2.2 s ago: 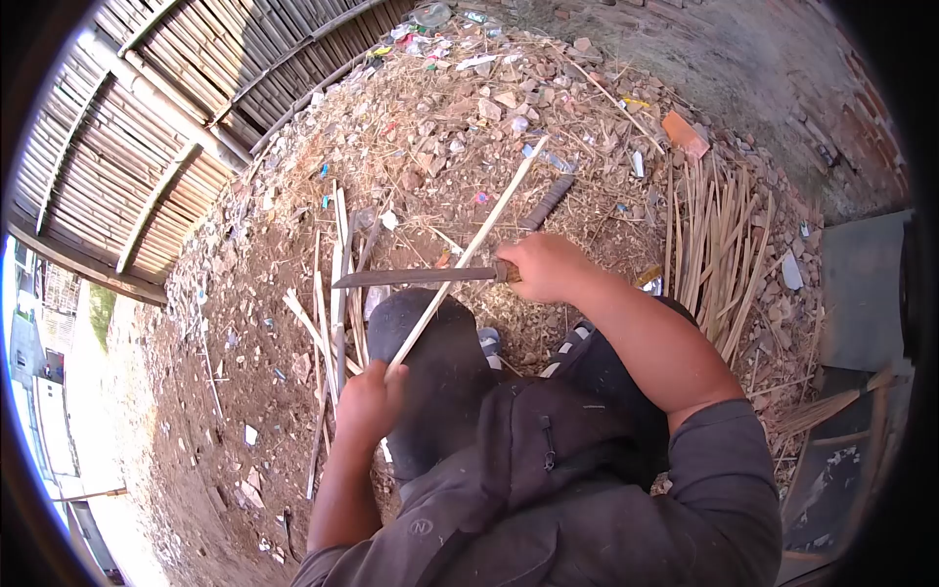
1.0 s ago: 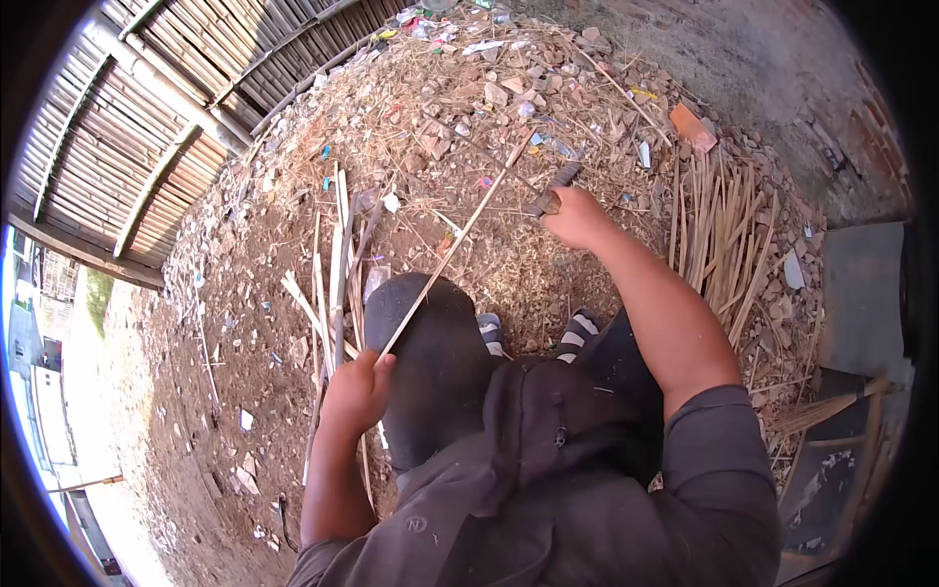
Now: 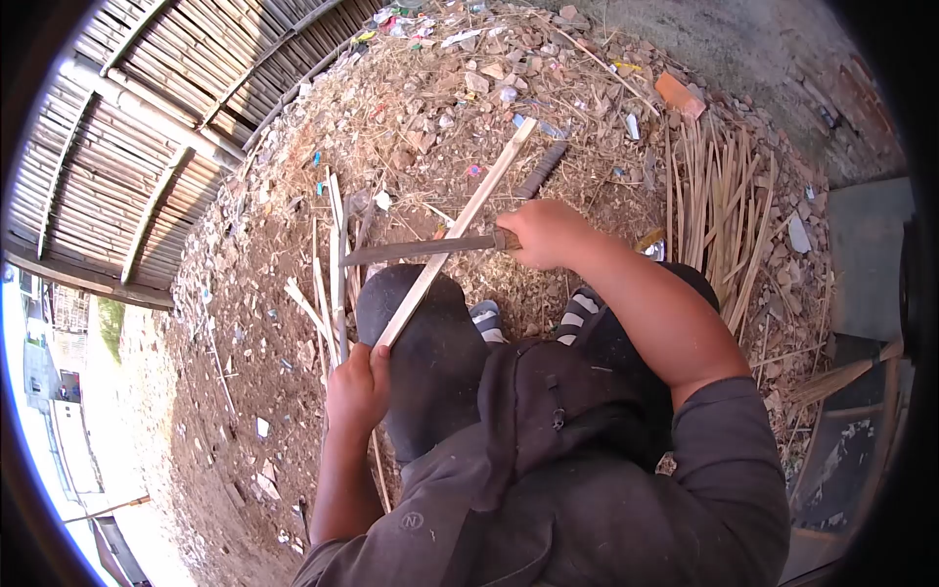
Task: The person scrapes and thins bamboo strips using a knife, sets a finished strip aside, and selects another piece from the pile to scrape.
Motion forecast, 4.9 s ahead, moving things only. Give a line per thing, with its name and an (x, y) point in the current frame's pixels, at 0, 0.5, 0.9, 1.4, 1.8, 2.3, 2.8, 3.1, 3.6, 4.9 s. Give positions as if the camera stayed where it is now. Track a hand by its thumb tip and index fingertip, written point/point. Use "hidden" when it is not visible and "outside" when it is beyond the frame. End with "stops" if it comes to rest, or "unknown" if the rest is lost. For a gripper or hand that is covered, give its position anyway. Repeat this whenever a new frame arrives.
long knife with wooden handle: (440, 245) (436, 246) (437, 244) (442, 226) (450, 198) (443, 236) (437, 248) (437, 258) (443, 228) (440, 232)
right hand: (519, 249)/(521, 230) (514, 255)/(510, 244) (512, 254)/(509, 243) (520, 237)/(520, 224) (528, 226)/(527, 212) (523, 242)/(518, 223) (522, 251)/(522, 237) (518, 254)/(516, 239) (518, 240)/(519, 227) (523, 244)/(518, 229)

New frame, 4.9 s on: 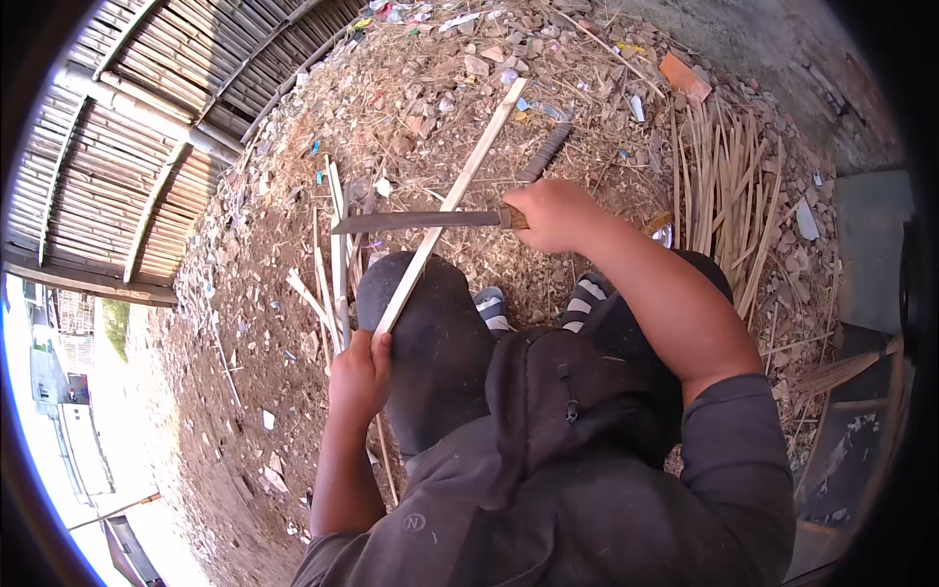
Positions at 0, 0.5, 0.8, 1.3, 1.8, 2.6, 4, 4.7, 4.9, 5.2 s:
long knife with wooden handle: (440, 219) (452, 213) (468, 175) (452, 226) (461, 182) (482, 165) (478, 177) (463, 202) (487, 154) (474, 164)
flat pale bamboo strip: (448, 207) (460, 209) (458, 209) (460, 217) (457, 208) (456, 207) (452, 223) (457, 227) (453, 233) (451, 225)
left hand: (385, 337)/(374, 347) (385, 338)/(372, 348) (385, 337)/(373, 350) (385, 335)/(368, 351) (384, 334)/(369, 355) (383, 338)/(372, 354) (377, 364)/(368, 370) (377, 365)/(367, 378) stops
right hand: (528, 229)/(521, 213) (534, 215)/(530, 199) (547, 206)/(541, 188) (537, 226)/(529, 205) (534, 215)/(533, 198) (547, 204)/(550, 181) (545, 211)/(550, 185) (539, 224)/(537, 204) (546, 199)/(550, 183) (536, 211)/(534, 195)

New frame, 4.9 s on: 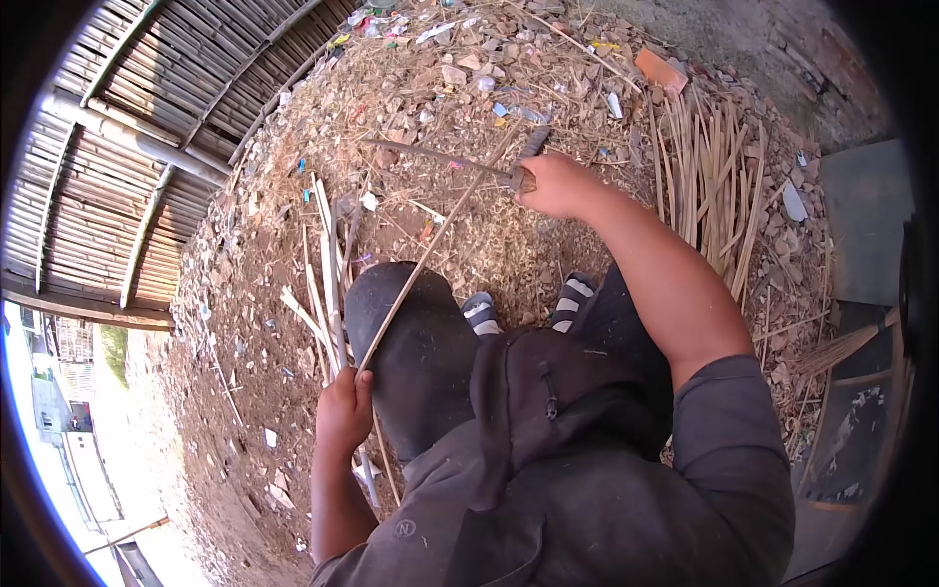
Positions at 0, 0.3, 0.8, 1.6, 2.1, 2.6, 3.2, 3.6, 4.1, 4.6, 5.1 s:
long knife with wooden handle: (462, 161) (450, 172) (457, 157) (455, 152) (473, 149) (448, 172) (423, 211) (453, 174) (425, 214) (422, 229) (436, 199)
flat pale bamboo strip: (434, 241) (431, 232) (426, 230) (434, 227) (430, 228) (427, 226) (423, 224) (431, 231) (424, 227) stops
left hand: (366, 372)/(356, 385) (364, 367)/(355, 385) (359, 365)/(357, 384) (366, 358)/(360, 373) stops
right hand: (522, 201)/(526, 185) (513, 213)/(510, 198) (523, 199)/(525, 186) (514, 202)/(511, 184) (528, 197)/(528, 181) (513, 208)/(517, 195) (503, 234)/(502, 224) (517, 208)/(512, 195) (502, 232)/(496, 219) (496, 242)/(492, 219) (506, 228)/(506, 216)

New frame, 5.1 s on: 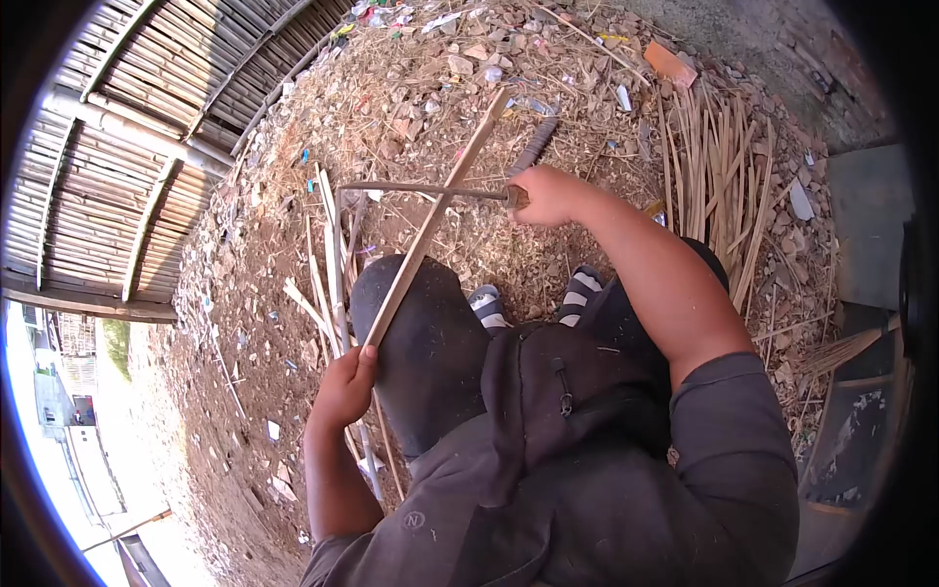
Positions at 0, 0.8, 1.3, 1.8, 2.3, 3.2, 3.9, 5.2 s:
long knife with wooden handle: (445, 191) (464, 153) (457, 163) (462, 150) (454, 195) (470, 163) (453, 181) (435, 254)
flat pale bamboo strip: (434, 216) (437, 218) (434, 214) (438, 213) (437, 228) (433, 238) (425, 225) (433, 238)
left hand: (371, 348)/(371, 371) (368, 346)/(370, 371) (366, 345)/(371, 374) (366, 343)/(368, 374) (359, 363)/(364, 394) (361, 362)/(366, 393) (362, 366)/(364, 391) (383, 375)/(371, 385)
right hand: (516, 221)/(516, 208) (521, 201)/(520, 182) (523, 200)/(527, 189) (527, 192)/(529, 178) (530, 216)/(531, 197) (540, 191)/(538, 177) (531, 201)/(525, 188) (511, 238)/(509, 224)

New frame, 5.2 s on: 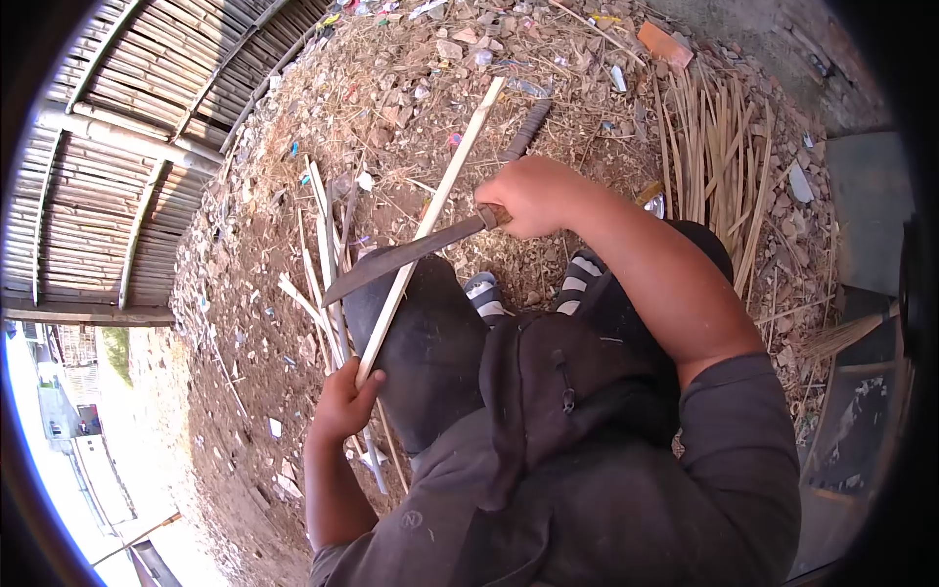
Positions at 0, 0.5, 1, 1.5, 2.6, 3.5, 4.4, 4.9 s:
long knife with wooden handle: (427, 245) (438, 200) (463, 126) (469, 142) (548, 21) (421, 233) (400, 242) (431, 160)
flat pale bamboo strip: (425, 227) (426, 224) (424, 228) (409, 186) outside (396, 212) (415, 229) (418, 231)
left hand: (379, 372)/(367, 383) (382, 374)/(364, 384) (340, 325)/(309, 328) (277, 228)/(259, 213) (453, 83)/(466, 75) (367, 351)/(364, 373) (370, 357)/(374, 372) (376, 363)/(373, 378)
right hand: (507, 226)/(504, 211) (515, 220)/(516, 202) (537, 175)/(533, 136) (558, 193)/(551, 168) (569, 115)/(570, 106) (504, 231)/(506, 213) (488, 236)/(485, 222) (507, 192)/(505, 180)

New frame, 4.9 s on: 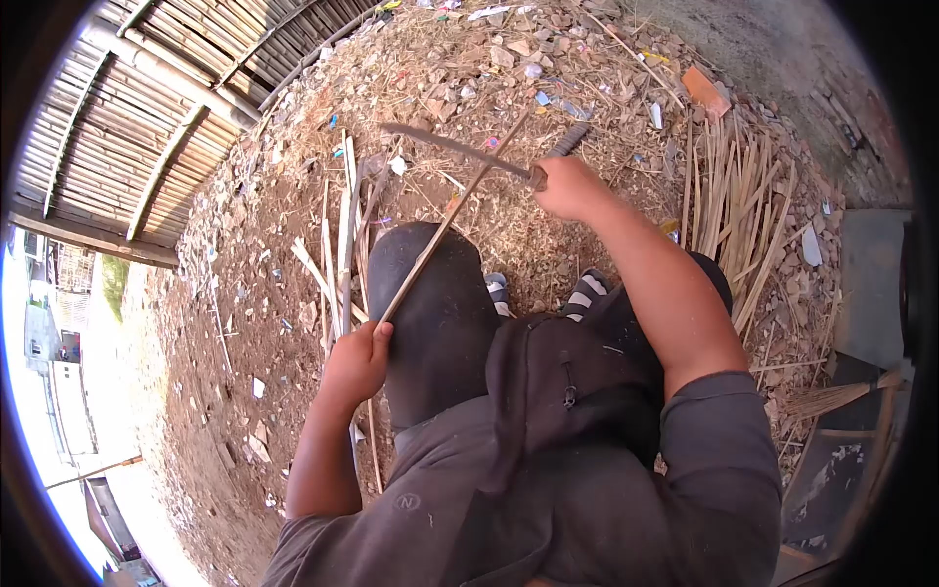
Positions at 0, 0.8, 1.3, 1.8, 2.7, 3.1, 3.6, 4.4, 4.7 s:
long knife with wooden handle: (475, 153) (478, 158) (477, 155) (461, 178) (543, 95) (540, 86) (528, 99) (469, 196) (462, 183)
flat pale bamboo strip: (452, 214) (449, 213) (448, 205) (454, 210) (455, 207) (458, 214) (484, 216) (448, 201) (452, 204)
left hand: (387, 330)/(379, 346) (381, 314)/(379, 349) (381, 321)/(378, 353) (381, 318)/(378, 347) (379, 330)/(375, 349) (393, 325)/(375, 335) (395, 333)/(377, 320) (380, 349)/(375, 361) (377, 346)/(377, 364)
right hand: (540, 196)/(540, 185) (539, 198)/(539, 190) (542, 193)/(544, 184) (534, 206)/(539, 191) (577, 161)/(589, 151) (547, 156)/(560, 155) (538, 167)/(546, 167) (550, 220)/(547, 196) (536, 215)/(534, 201)

